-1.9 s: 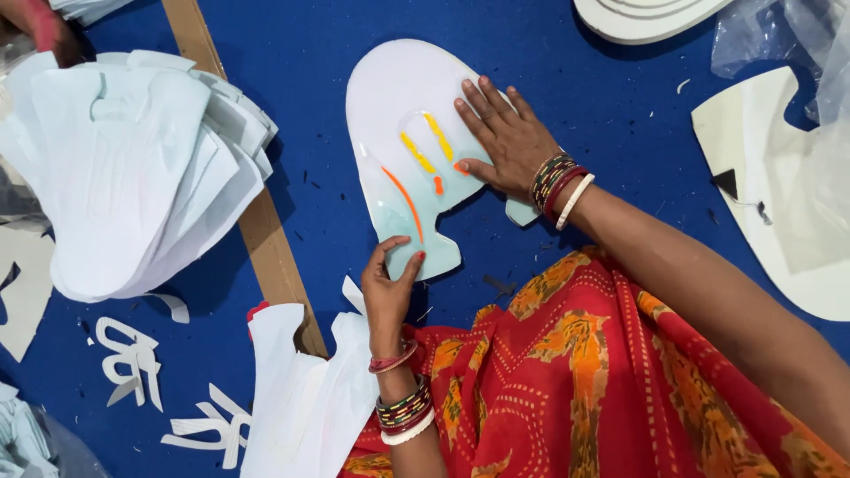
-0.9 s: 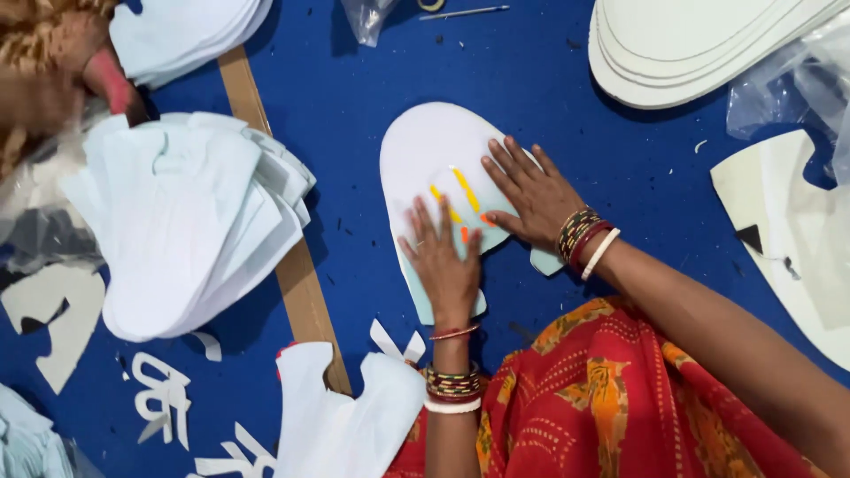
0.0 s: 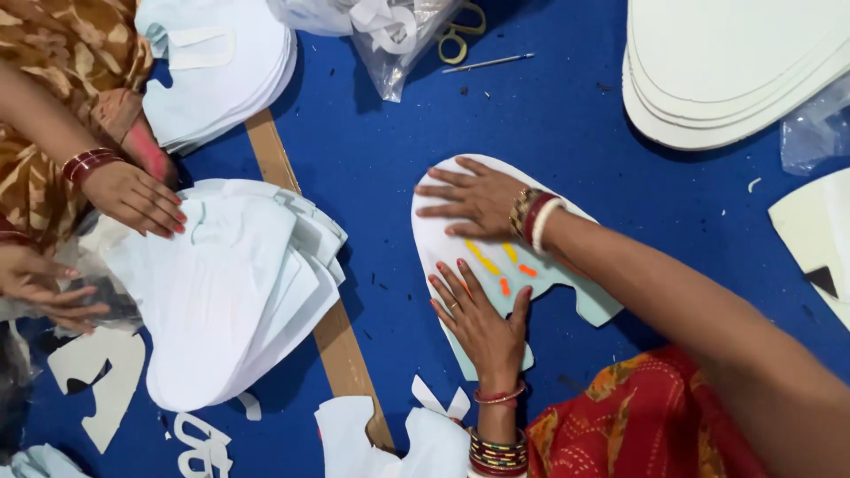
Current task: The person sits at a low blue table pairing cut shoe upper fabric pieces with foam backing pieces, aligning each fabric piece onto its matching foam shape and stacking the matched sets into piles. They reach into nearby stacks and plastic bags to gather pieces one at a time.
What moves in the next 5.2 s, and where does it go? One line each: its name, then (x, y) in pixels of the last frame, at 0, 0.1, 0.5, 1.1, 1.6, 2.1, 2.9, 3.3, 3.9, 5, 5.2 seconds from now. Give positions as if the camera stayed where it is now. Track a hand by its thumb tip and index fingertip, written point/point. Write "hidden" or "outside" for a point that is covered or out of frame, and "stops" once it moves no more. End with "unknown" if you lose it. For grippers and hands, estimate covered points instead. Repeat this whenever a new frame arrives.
cream foam backing piece: (728, 40) (728, 40) (728, 40) (728, 40) outside outside (509, 269) (475, 264) outside stops
white and mint fabric shoe upper with orange and yellow stripes: (385, 451) (385, 451) (385, 451) (385, 451) (385, 451) (385, 451) (385, 451) (385, 451) (397, 435) outside outside
left hand: (526, 285)/(457, 261) (527, 286)/(458, 261) (532, 287)/(459, 264) (534, 285)/(451, 256) (527, 278)/(445, 247) (518, 311)/(440, 285) (455, 305)/(423, 290) (460, 410)/(419, 386) outside outside outside
right hand: (446, 236)/(419, 211) (432, 212)/(412, 185) (428, 260)/(404, 222) (499, 232)/(500, 171) (662, 77)/(689, 29) (750, 205)/(766, 183) (559, 222)/(566, 190) (559, 221)/(567, 188) (439, 453)/(416, 438) outside outside

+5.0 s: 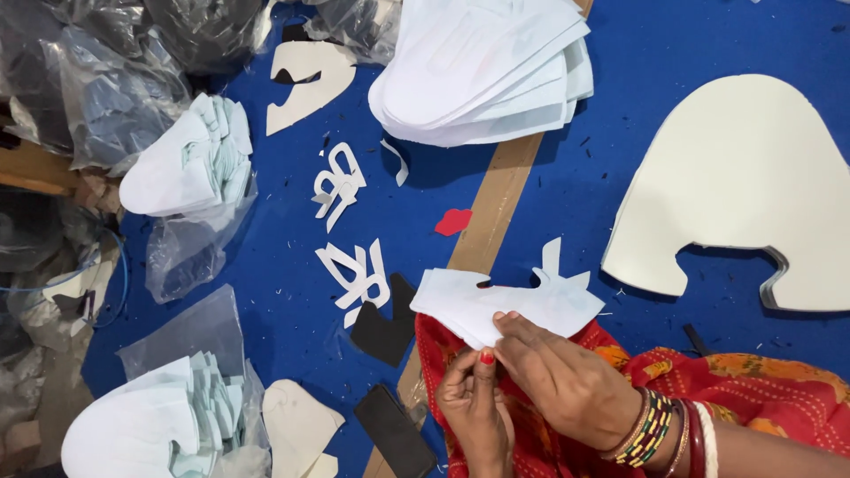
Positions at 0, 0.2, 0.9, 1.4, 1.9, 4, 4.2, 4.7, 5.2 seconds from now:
white and mint fabric shoe upper with orange and yellow stripes: (498, 308) (499, 304) (479, 303) (487, 289) (479, 310) (694, 150) (765, 263) (651, 262) (717, 210)
left hand: (486, 356)/(486, 346) (489, 358)/(491, 350) (483, 364)/(481, 356) (498, 369)/(490, 362) (504, 379)/(499, 369) unknown
right hand: (512, 362)/(508, 328) (510, 360)/(509, 329) (533, 325)/(532, 307) (516, 355)/(518, 342) (511, 348)/(515, 296) (809, 131)/(768, 80) outside (746, 282)/(698, 270) (830, 266)/(840, 231)

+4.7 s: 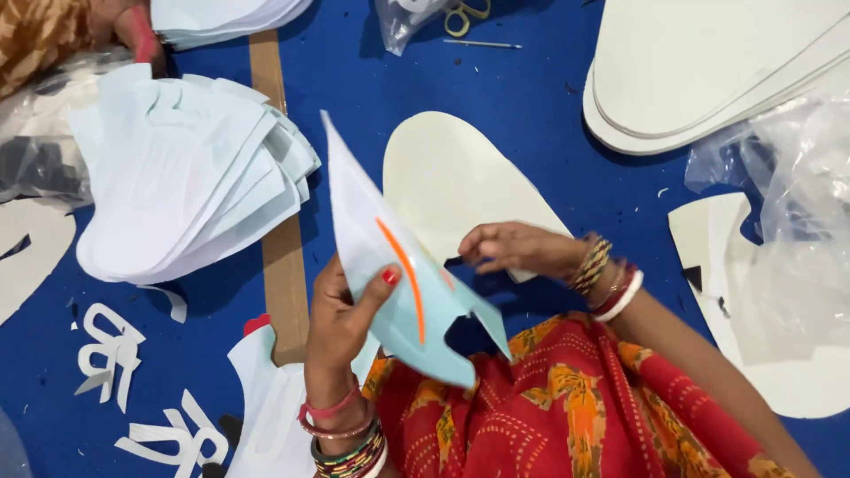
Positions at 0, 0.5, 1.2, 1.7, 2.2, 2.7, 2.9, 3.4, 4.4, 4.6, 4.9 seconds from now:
white and mint fabric shoe upper with orange and yellow stripes: (398, 272) (445, 198) (454, 184) (454, 188) (454, 188) (453, 189) (453, 186) (451, 187) (458, 183) (461, 177) (461, 177)
left hand: (396, 276)/(395, 255) (406, 256)/(382, 230) (428, 234)/(390, 202) (429, 234)/(391, 204) (428, 234)/(392, 205) (432, 234)/(393, 206) (431, 233)/(391, 206) (432, 234)/(386, 203) (434, 258)/(410, 244) (472, 206)/(447, 175) (468, 197)/(408, 174)
right hand: (480, 249)/(460, 249) (521, 211)/(525, 180) (516, 192)/(523, 165) (517, 194)/(524, 167) (516, 194)/(524, 166) (516, 198)/(519, 171) (517, 200)/(530, 156) (483, 181)/(483, 139) (460, 205)/(456, 166) (465, 203)/(464, 161) (487, 181)/(512, 138)

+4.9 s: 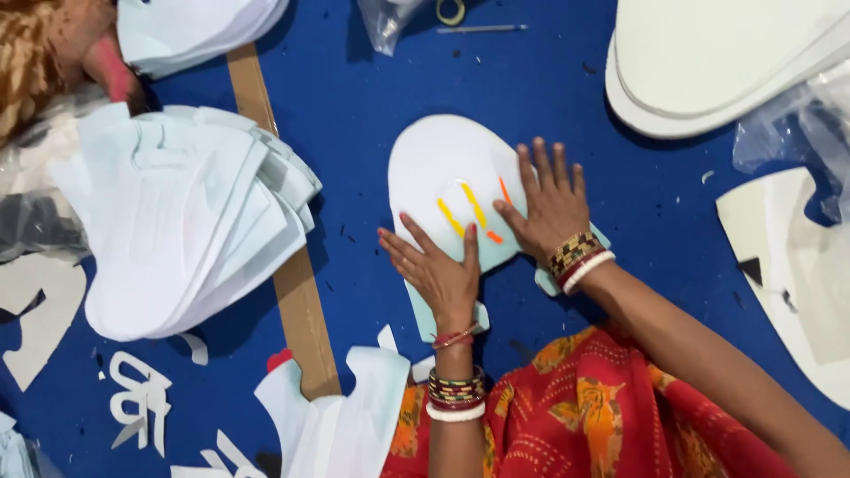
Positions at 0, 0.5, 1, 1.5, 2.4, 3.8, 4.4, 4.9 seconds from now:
cream foam backing piece: (711, 46) (711, 46) (711, 46) outside (463, 237) (429, 387) hidden hidden
white and mint fabric shoe upper with orange and yellow stripes: (335, 425) (335, 425) (335, 425) (335, 425) (335, 425) outside (425, 250) (457, 226)
left hand: (475, 228)/(405, 212) (489, 235)/(401, 228) (479, 235)/(393, 226) (480, 264)/(412, 236) (424, 366)/(369, 339) outside (416, 321)/(400, 295) (431, 276)/(409, 253)
right hand: (495, 204)/(516, 150) (408, 179)/(391, 143) (603, 114)/(635, 66) (717, 71)/(719, 76) (523, 220)/(531, 198) outside (521, 257)/(512, 214) (522, 216)/(523, 176)

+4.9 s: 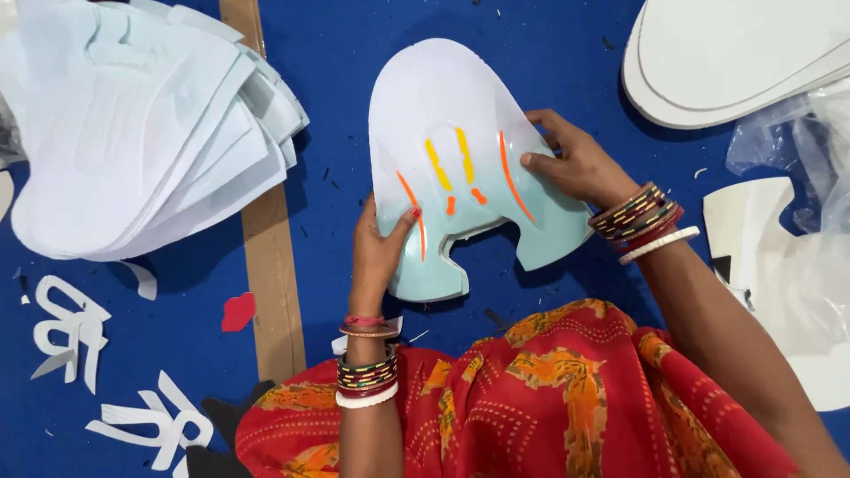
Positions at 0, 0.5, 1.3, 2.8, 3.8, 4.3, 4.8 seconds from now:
left hand: (416, 211)/(395, 186) (424, 209)/(405, 191) (427, 208)/(403, 193) (433, 258)/(396, 205) (426, 236)/(404, 209) (468, 210)/(422, 170) (481, 216)/(420, 175)
right hand: (521, 159)/(526, 120) (527, 156)/(531, 117) (529, 161)/(538, 101) (446, 216)/(452, 136) (445, 216)/(447, 139) (488, 168)/(509, 110) (432, 59)/outside

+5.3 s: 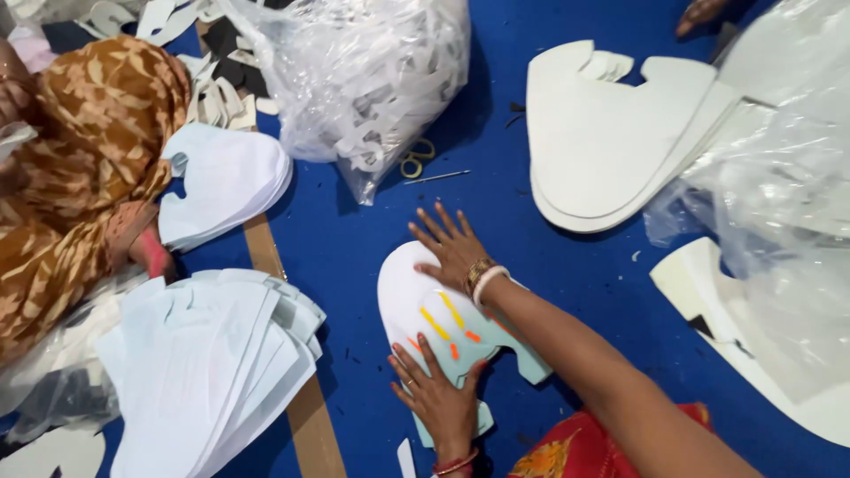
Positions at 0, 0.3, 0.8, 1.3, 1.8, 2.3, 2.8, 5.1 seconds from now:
cream foam backing piece: (611, 133) (611, 133) (624, 136) (555, 334) (452, 327) (446, 318) (449, 330) (421, 363)
pale blue-white fabric shoe uppers: (179, 378) (179, 378) (179, 378) (179, 378) (179, 378) (179, 378) (179, 378) outside
left hand: (481, 360)/(417, 336) (468, 354)/(417, 332) (277, 331)/(300, 290) (481, 456)/(461, 416) (455, 403)/(387, 392) (474, 400)/(395, 368) (477, 409)/(391, 386) outside
right hand: (418, 269)/(416, 228) (526, 314)/(521, 269) (621, 215)/(629, 207) (600, 271)/(577, 223) (497, 315)/(504, 286) (511, 363)/(492, 278) (517, 376)/(496, 285) (301, 410)/(285, 385)

